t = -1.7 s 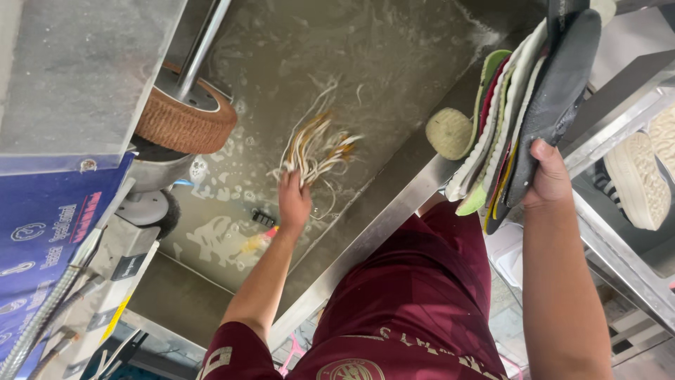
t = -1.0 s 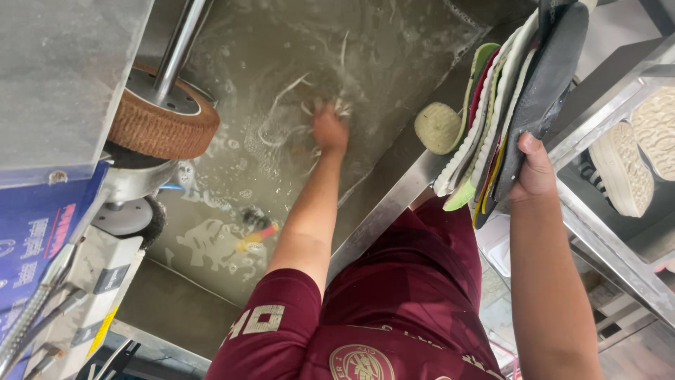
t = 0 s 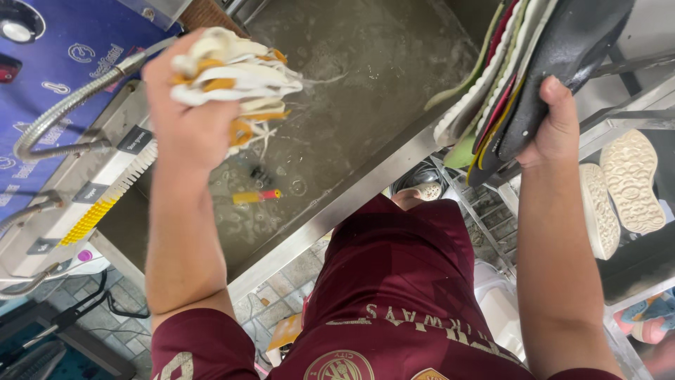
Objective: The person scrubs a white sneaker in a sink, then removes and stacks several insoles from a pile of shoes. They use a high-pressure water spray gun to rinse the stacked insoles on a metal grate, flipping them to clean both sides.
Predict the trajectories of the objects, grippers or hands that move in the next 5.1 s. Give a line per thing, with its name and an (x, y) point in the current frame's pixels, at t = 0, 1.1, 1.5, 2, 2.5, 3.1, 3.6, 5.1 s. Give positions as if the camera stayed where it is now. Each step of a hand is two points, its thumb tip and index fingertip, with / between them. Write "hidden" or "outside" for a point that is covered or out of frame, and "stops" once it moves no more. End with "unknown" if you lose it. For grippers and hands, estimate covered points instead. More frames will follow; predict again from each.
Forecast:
bundle of white and orange shoelaces: (232, 84) (299, 148) (313, 135) (356, 100) (605, 374) outside outside outside
stack of assorted insoles: (522, 84) (502, 98) (542, 108) (625, 221) outside outside outside outside
left hand: (235, 91)/(231, 55) (306, 166)/(292, 152) (318, 141)/(316, 131) (359, 119)/(350, 78) (574, 369)/(605, 333) outside outside outside
right hand: (552, 82)/(518, 67) (517, 111)/(498, 93) (579, 116)/(556, 95) (638, 257)/(628, 224) outside outside outside outside

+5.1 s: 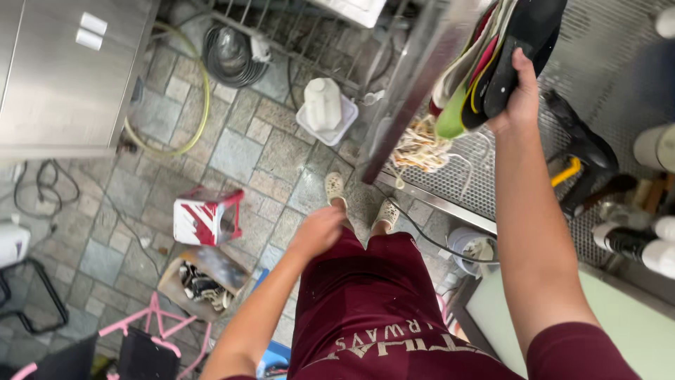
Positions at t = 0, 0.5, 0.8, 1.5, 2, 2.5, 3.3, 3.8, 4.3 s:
left hand: (335, 228)/(340, 217) (220, 271)/(219, 270) (150, 210)/(152, 208) outside outside outside outside outside outside
right hand: (517, 59)/(497, 57) (479, 125)/(478, 133) (322, 183)/(335, 191) outside outside outside outside outside outside

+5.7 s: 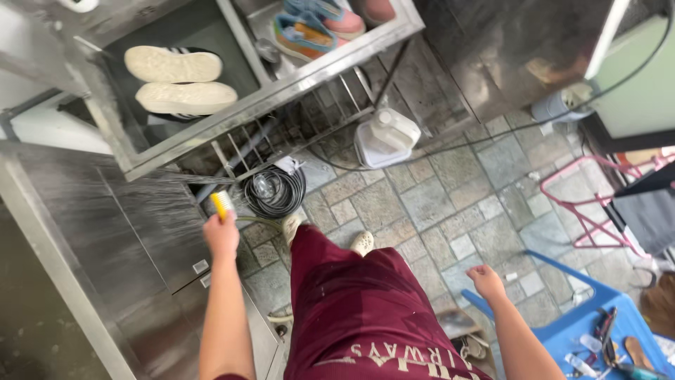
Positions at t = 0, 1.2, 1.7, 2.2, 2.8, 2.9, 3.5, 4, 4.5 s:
yellow and red scrub brush: (220, 205) (513, 174) (519, 165) (518, 196) (529, 173) (529, 173) (524, 174) (585, 145) (639, 90)
pink and blue sneaker: (303, 37) (303, 37) (303, 37) (303, 37) (321, 39) (324, 34) (321, 38) (338, 24) (338, 24)
left hand: (228, 209)/(224, 214) outside (298, 4)/(293, 0) outside (310, 24)/(304, 26) (328, 24)/(322, 26) (302, 25)/(302, 22) (411, 45)/(411, 41) (545, 43)/(540, 37)
right hand: (461, 265)/(467, 266) (511, 165)/(519, 170) (519, 158)/(526, 162) (518, 188)/(525, 195) (529, 169)/(538, 173) (529, 169)/(537, 174) (524, 171)/(534, 174) (575, 150)/(590, 148) (621, 113)/(635, 101)

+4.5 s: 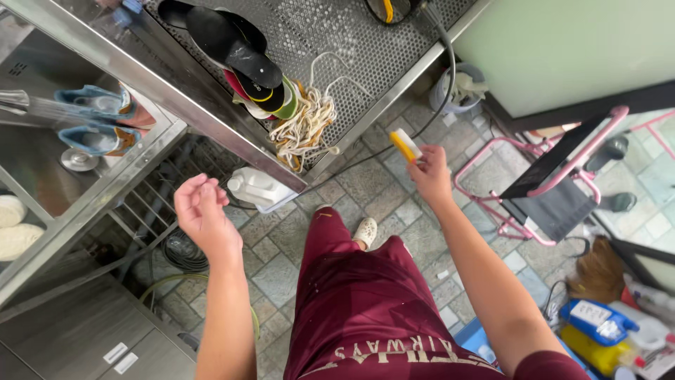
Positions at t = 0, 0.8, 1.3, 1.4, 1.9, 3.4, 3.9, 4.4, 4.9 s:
yellow and red scrub brush: (407, 148) (321, 72) stops
black spray gun with yellow trigger: (395, 8) (395, 8) (395, 8) outside outside outside outside outside outside
plain black insole: (251, 61) (251, 61) (251, 61) (244, 46) (274, 25) outside outside (299, 2) outside
left hand: (207, 187)/(201, 180) (290, 46)/(260, 31) (276, 62)/(244, 55) (270, 70)/(243, 58) (287, 36)/(278, 38) (360, 56)/(342, 17) (360, 59)/(345, 19) (357, 55)/(344, 23) outside
right hand: (409, 166)/(421, 149) (353, 72)/(346, 54) outside outside outside (414, 1)/(421, 6) (407, 6)/(413, 8) (417, 6)/(417, 9) (476, 16)/(473, 20)

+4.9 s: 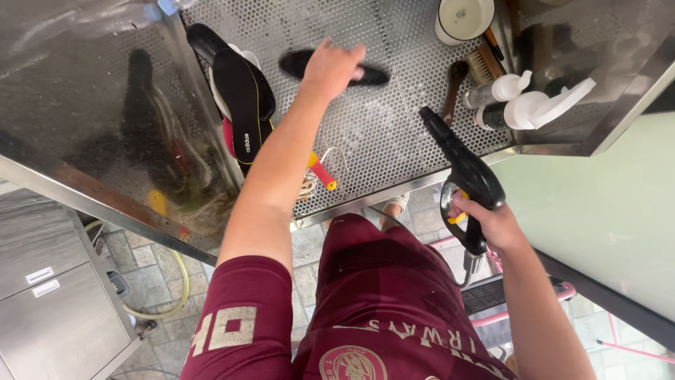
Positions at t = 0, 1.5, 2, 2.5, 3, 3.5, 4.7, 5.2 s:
black spray gun with yellow trigger: (470, 175) (423, 159) (455, 160) (513, 159) (460, 154) (458, 143) (446, 142) (411, 136)
plain black insole: (334, 69) (351, 108) (364, 110) (455, 111) (436, 100) stops
black Adidas insole with yellow edge: (238, 103) (238, 103) (238, 103) (238, 103) (238, 103) (256, 105) (338, 83) (338, 82)
left hand: (356, 68)/(350, 61) (363, 142)/(352, 119) (377, 138)/(365, 116) (437, 141)/(436, 111) (267, 140)/(247, 129) (254, 127)/(246, 126) (369, 143)/(360, 121) (368, 157)/(367, 126)
right hand: (457, 201)/(455, 199) (416, 183)/(422, 185) (446, 188)/(446, 188) (498, 189)/(497, 184) (463, 199)/(459, 176) (453, 174)/(452, 168) (440, 172)/(441, 170) (406, 158)/(414, 167)

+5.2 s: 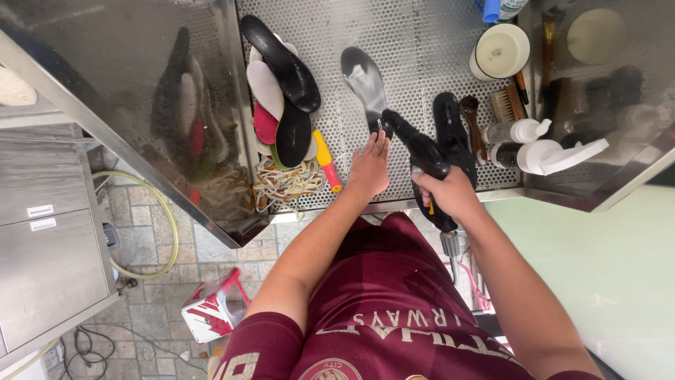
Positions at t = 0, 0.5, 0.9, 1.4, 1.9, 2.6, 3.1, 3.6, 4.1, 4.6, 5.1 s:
black spray gun with yellow trigger: (425, 156) (430, 149) (438, 149) (460, 214) (451, 187) (417, 144) (440, 162) (503, 246) (522, 241) (518, 246) (510, 243)
black Adidas insole with yellow edge: (367, 91) (366, 91) (367, 92) (376, 80) (379, 102) (370, 100) (380, 100) (401, 105) (445, 139) stops
left hand: (380, 168)/(385, 138) (378, 167)/(385, 137) (379, 158)/(386, 137) (385, 87)/(391, 84) (394, 145)/(392, 119) (392, 167)/(400, 140) (396, 130)/(381, 112) (400, 115)/(392, 103) (439, 151)/(437, 133) (434, 143)/(440, 117) (436, 144)/(426, 113)
right hand: (416, 176)/(421, 186) (421, 170)/(425, 171) (427, 176)/(429, 175) (449, 239)/(450, 235) (440, 211)/(442, 213) (408, 171)/(414, 181) (428, 190)/(433, 189) (484, 269)/(486, 263) (505, 264)/(507, 259) (504, 271)/(507, 265) (497, 268)/(499, 262)

